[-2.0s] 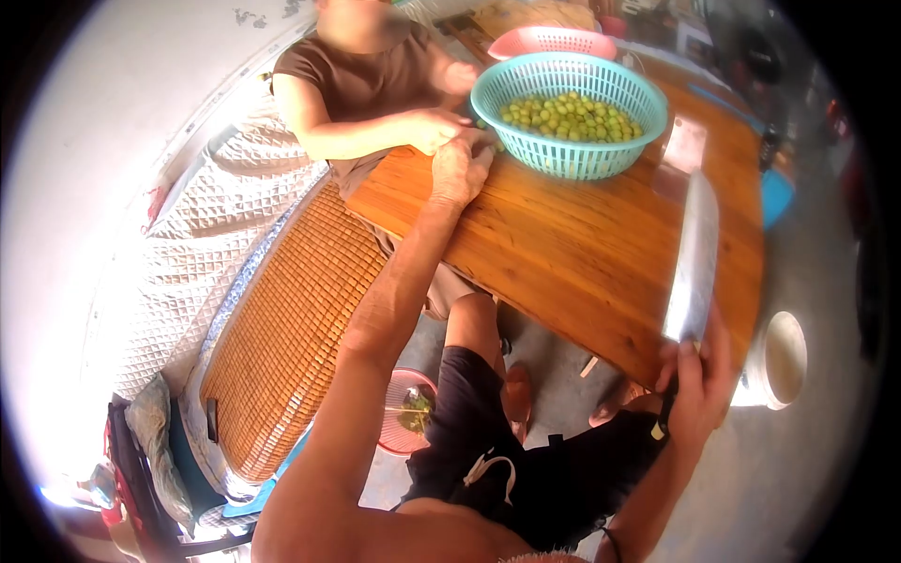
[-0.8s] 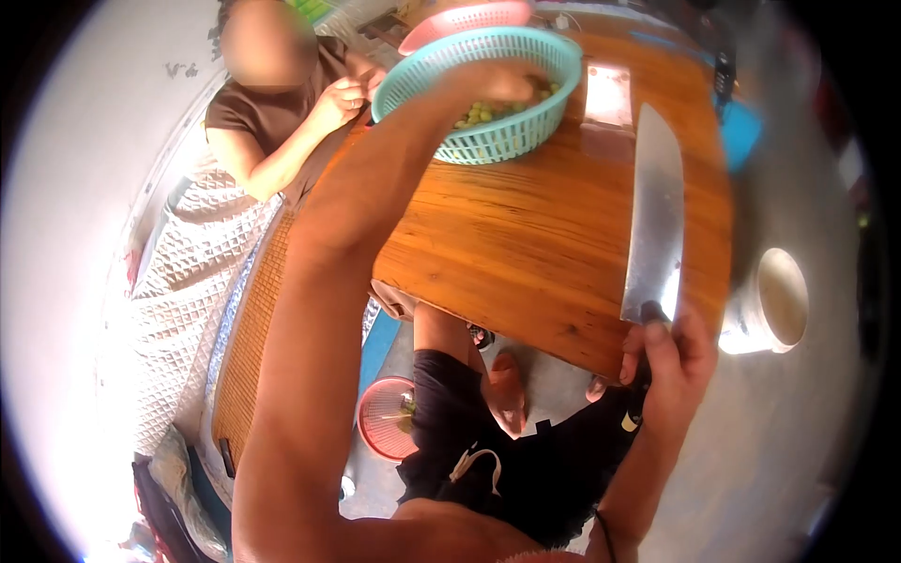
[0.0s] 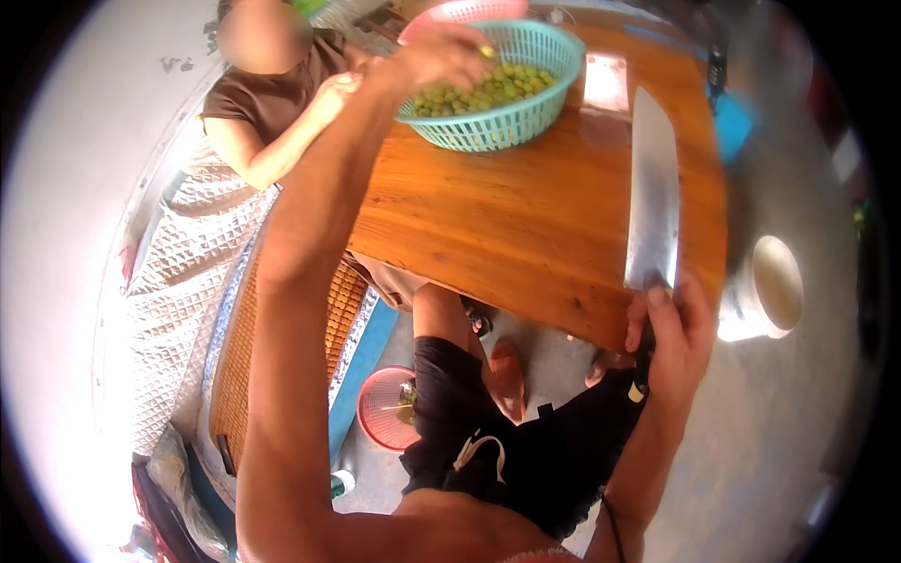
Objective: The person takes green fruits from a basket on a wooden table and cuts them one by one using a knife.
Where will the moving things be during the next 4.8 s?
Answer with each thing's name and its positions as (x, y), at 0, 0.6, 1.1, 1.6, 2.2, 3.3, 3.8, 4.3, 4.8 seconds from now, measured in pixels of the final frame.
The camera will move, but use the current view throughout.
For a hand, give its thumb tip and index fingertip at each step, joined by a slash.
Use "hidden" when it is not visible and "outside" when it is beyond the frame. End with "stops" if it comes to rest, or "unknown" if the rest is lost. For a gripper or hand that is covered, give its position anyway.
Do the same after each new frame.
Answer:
large knife with black handle: (652, 229) (633, 235) (630, 237) (626, 237) (610, 240) stops
small green fruit: (487, 52) (504, 198) (524, 206) (524, 206) (524, 206) hidden hidden hidden hidden
small green fruit: hidden hidden (485, 190) (497, 203) (472, 227) hidden hidden (349, 221) (349, 221)
left hand: (488, 63)/(490, 53) (503, 193)/(506, 183) (493, 191)/(497, 174) (499, 209)/(499, 189) (480, 228)/(482, 212) (527, 183)/(509, 167) (498, 211)/(476, 178) (463, 204)/(440, 173) (348, 176)/(347, 168)
right hand: (656, 286)/(649, 271) (634, 289)/(635, 266) (629, 289)/(632, 268) (627, 287)/(628, 264) (614, 289)/(612, 273) stops

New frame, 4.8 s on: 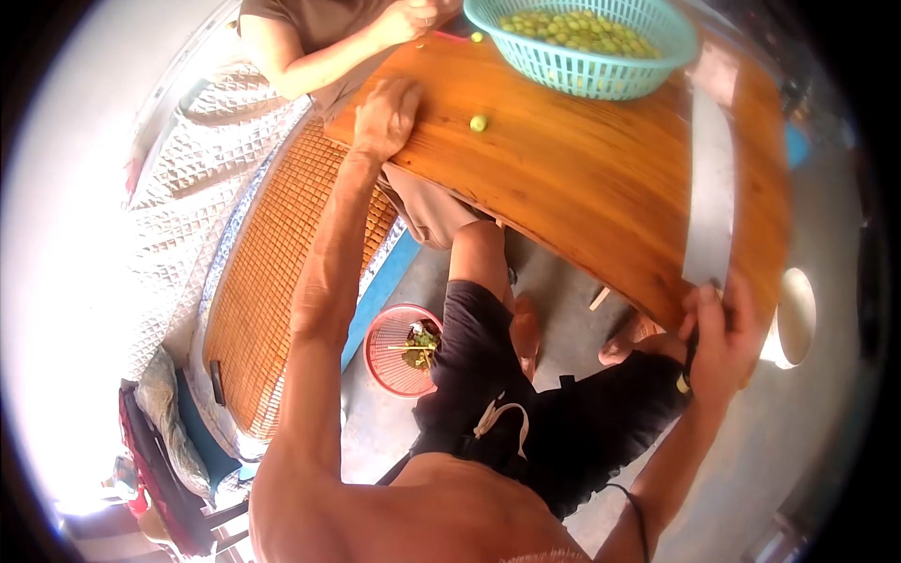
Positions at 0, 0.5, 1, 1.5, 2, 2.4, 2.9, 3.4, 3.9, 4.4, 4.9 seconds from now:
large knife with black handle: (710, 228) (711, 228) (706, 227) (705, 229) (708, 231) (707, 228) (710, 229) (706, 230) (627, 232) (605, 218) (596, 210)
small green fruit: (479, 124) (479, 124) (521, 137) (555, 149) (581, 160) hidden hidden hidden (564, 163) (555, 162) (553, 160)
left hand: (411, 89)/(410, 82) (440, 103)/(436, 98) (500, 114)/(461, 100) (617, 120)/(575, 105) (575, 166)/(571, 134) (546, 167)/(528, 125) (503, 90)/(512, 98) (561, 154)/(573, 133) (554, 163)/(547, 148) (553, 160)/(551, 143) (555, 159)/(553, 144)
right hand: (707, 286)/(705, 266) (707, 289)/(710, 263) (705, 284)/(705, 266) (702, 285)/(701, 271) (703, 287)/(704, 266) (704, 286)/(706, 263) (705, 286)/(708, 262) (706, 287)/(706, 266) (652, 266)/(647, 232) (633, 252)/(624, 204) (620, 241)/(613, 190)

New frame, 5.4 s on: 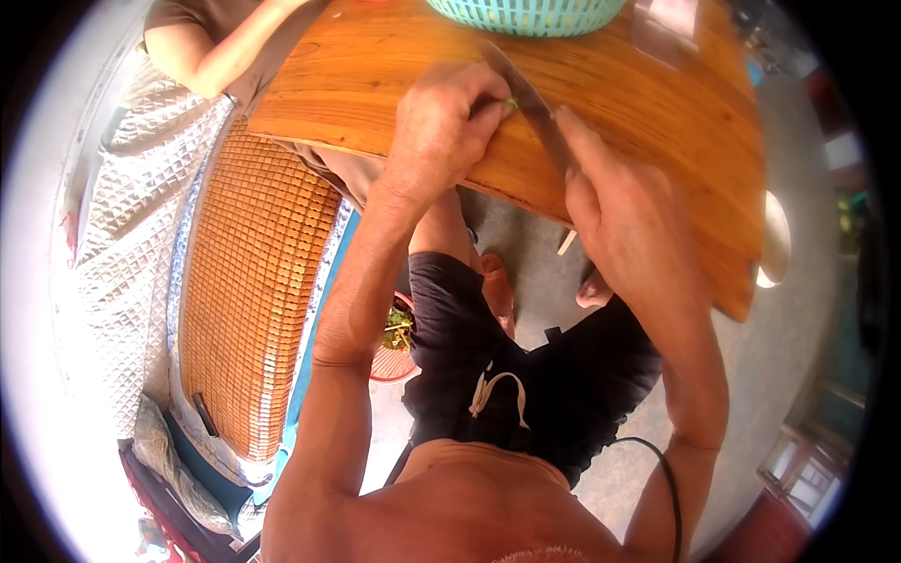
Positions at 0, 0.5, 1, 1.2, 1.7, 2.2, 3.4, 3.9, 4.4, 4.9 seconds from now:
large knife with black handle: (553, 141) (544, 130) (536, 117) (534, 114) (616, 150) (708, 171) (711, 175) (713, 172) (708, 174) (616, 164)
small green fruit: (511, 104) (511, 102) (507, 105) (506, 103) (477, 79) hidden hidden hidden hidden hidden
small green fruit: hidden hidden hidden hidden hidden hidden hidden hidden outside (511, 105)
left hand: (505, 105)/(503, 89) (503, 104)/(499, 97) (503, 105)/(501, 90) (502, 105)/(501, 89) (474, 83)/(463, 71) (422, 18)/(408, 11) (549, 0)/(547, 0) (550, 9)/(549, 12) outside (506, 111)/(502, 96)
right hand: (579, 174)/(573, 122) (571, 155)/(556, 101) (561, 143)/(546, 89) (558, 141)/(541, 86) (649, 210)/(645, 140) (717, 237)/(728, 175) (717, 236)/(728, 177) (722, 235)/(734, 175) (715, 237)/(728, 177) (648, 203)/(637, 135)

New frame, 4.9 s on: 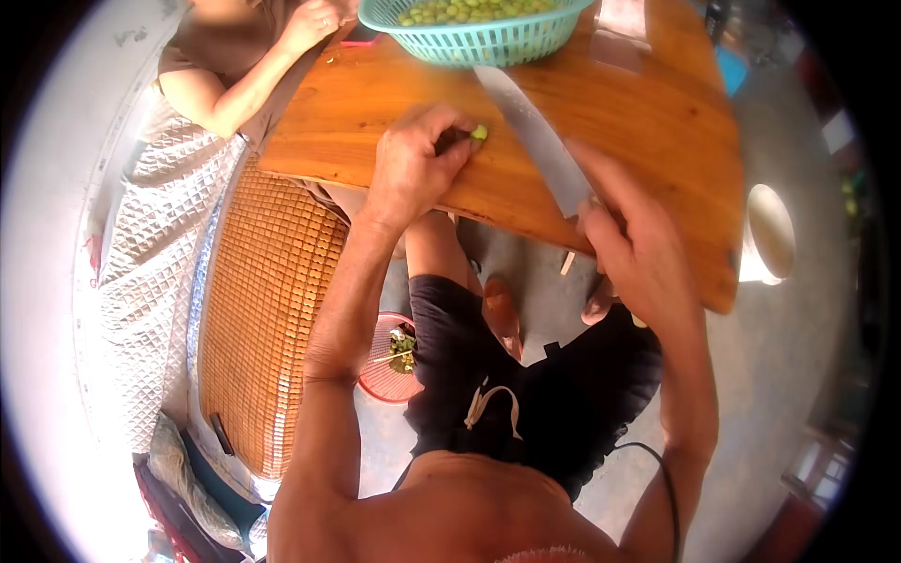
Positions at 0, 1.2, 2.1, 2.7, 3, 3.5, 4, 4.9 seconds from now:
large knife with black handle: (562, 172) (515, 163) (519, 150) (666, 163) (671, 159) (667, 160) (672, 163) (549, 174)
small green fruit: (479, 132) (478, 133) (480, 130) (402, 62) (403, 56) (404, 53) (404, 53) hidden
left hand: (471, 139)/(466, 126) (471, 137)/(467, 126) (472, 138)/(468, 127) (405, 63)/(397, 60) (405, 57)/(395, 55) (460, 0)/outside (496, 7)/(502, 3) (469, 139)/(461, 126)
right hand: (597, 203)/(579, 141) (552, 197)/(525, 140) (547, 178)/(531, 124) (682, 220)/(685, 159) (691, 215)/(695, 158) (688, 215)/(691, 157) (693, 219)/(696, 157) (582, 202)/(566, 153)

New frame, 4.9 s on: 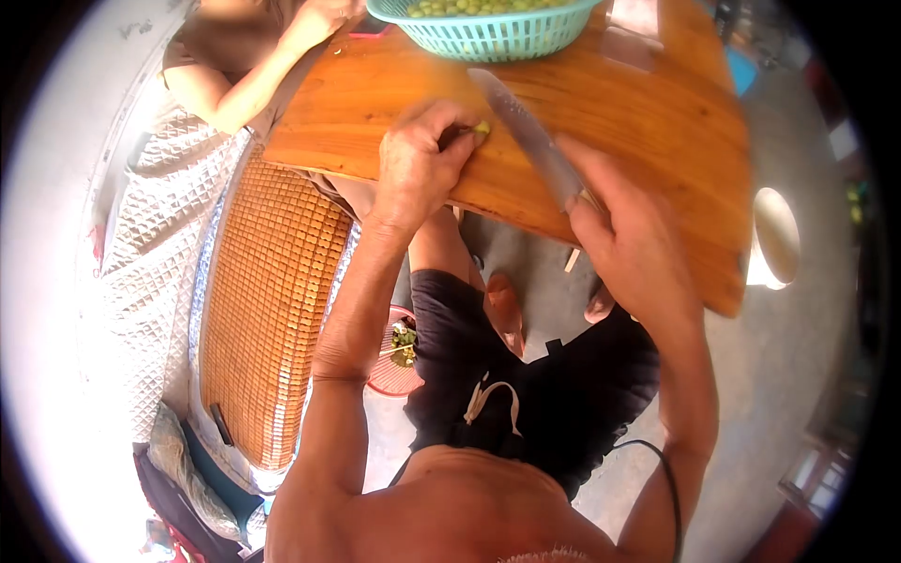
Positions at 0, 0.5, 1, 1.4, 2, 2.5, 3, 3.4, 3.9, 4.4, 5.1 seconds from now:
large knife with black handle: (555, 169) (534, 170) (517, 158) (512, 154) (502, 141) (496, 135) (648, 160) (711, 164) (704, 166) (712, 167) (674, 167)
small green fruit: (481, 128) (482, 129) (483, 129) (483, 128) (483, 127) (480, 127) (438, 94) hidden hidden hidden hidden
left hand: (475, 133)/(467, 119) (473, 132)/(470, 122) (478, 130)/(469, 116) (475, 130)/(470, 123) (475, 128)/(470, 118) (475, 130)/(471, 123) (437, 95)/(426, 89) (411, 52)/(398, 47) (407, 10)/(400, 3) (509, 34)/(511, 30) (494, 117)/(487, 100)
right hand: (587, 198)/(573, 148) (571, 195)/(549, 141) (554, 187)/(525, 136) (546, 179)/(519, 129) (530, 162)/(508, 114) (520, 153)/(500, 108) (669, 214)/(671, 155) (720, 216)/(714, 177) (710, 219)/(709, 183) (717, 228)/(718, 183) (688, 225)/(690, 184)

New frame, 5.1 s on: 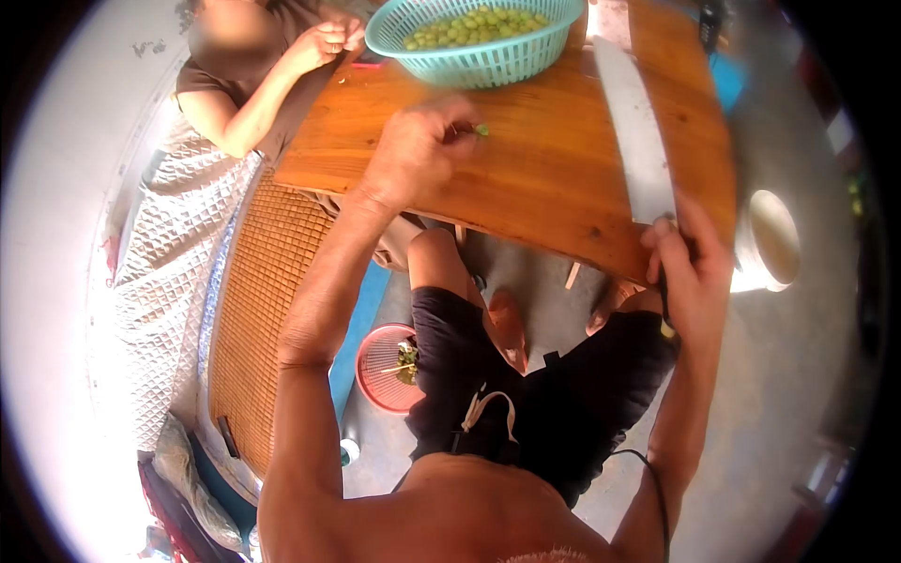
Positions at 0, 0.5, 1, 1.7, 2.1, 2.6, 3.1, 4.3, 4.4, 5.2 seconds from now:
large knife with black handle: (646, 172) (554, 176) (539, 179) (538, 178) (521, 165) (518, 157) (596, 158) (587, 166) (587, 166) (551, 191)
small green fruit: (481, 129) (490, 145) (492, 143) (495, 145) (494, 143) (493, 142) (427, 105) hidden hidden hidden
left hand: (477, 139)/(471, 124) (481, 151)/(475, 139) (487, 151)/(484, 134) (487, 148)/(484, 135) (488, 147)/(484, 135) (486, 144)/(483, 133) (429, 105)/(416, 98) (502, 159)/(495, 146) (501, 158)/(494, 145) (494, 155)/(491, 143)
right hand: (663, 225)/(664, 187) (578, 201)/(568, 162) (561, 191)/(554, 156) (567, 204)/(555, 164) (540, 184)/(531, 146) (535, 172)/(526, 137) (619, 209)/(614, 159) (611, 213)/(607, 159) (609, 213)/(606, 159) (572, 209)/(564, 176)

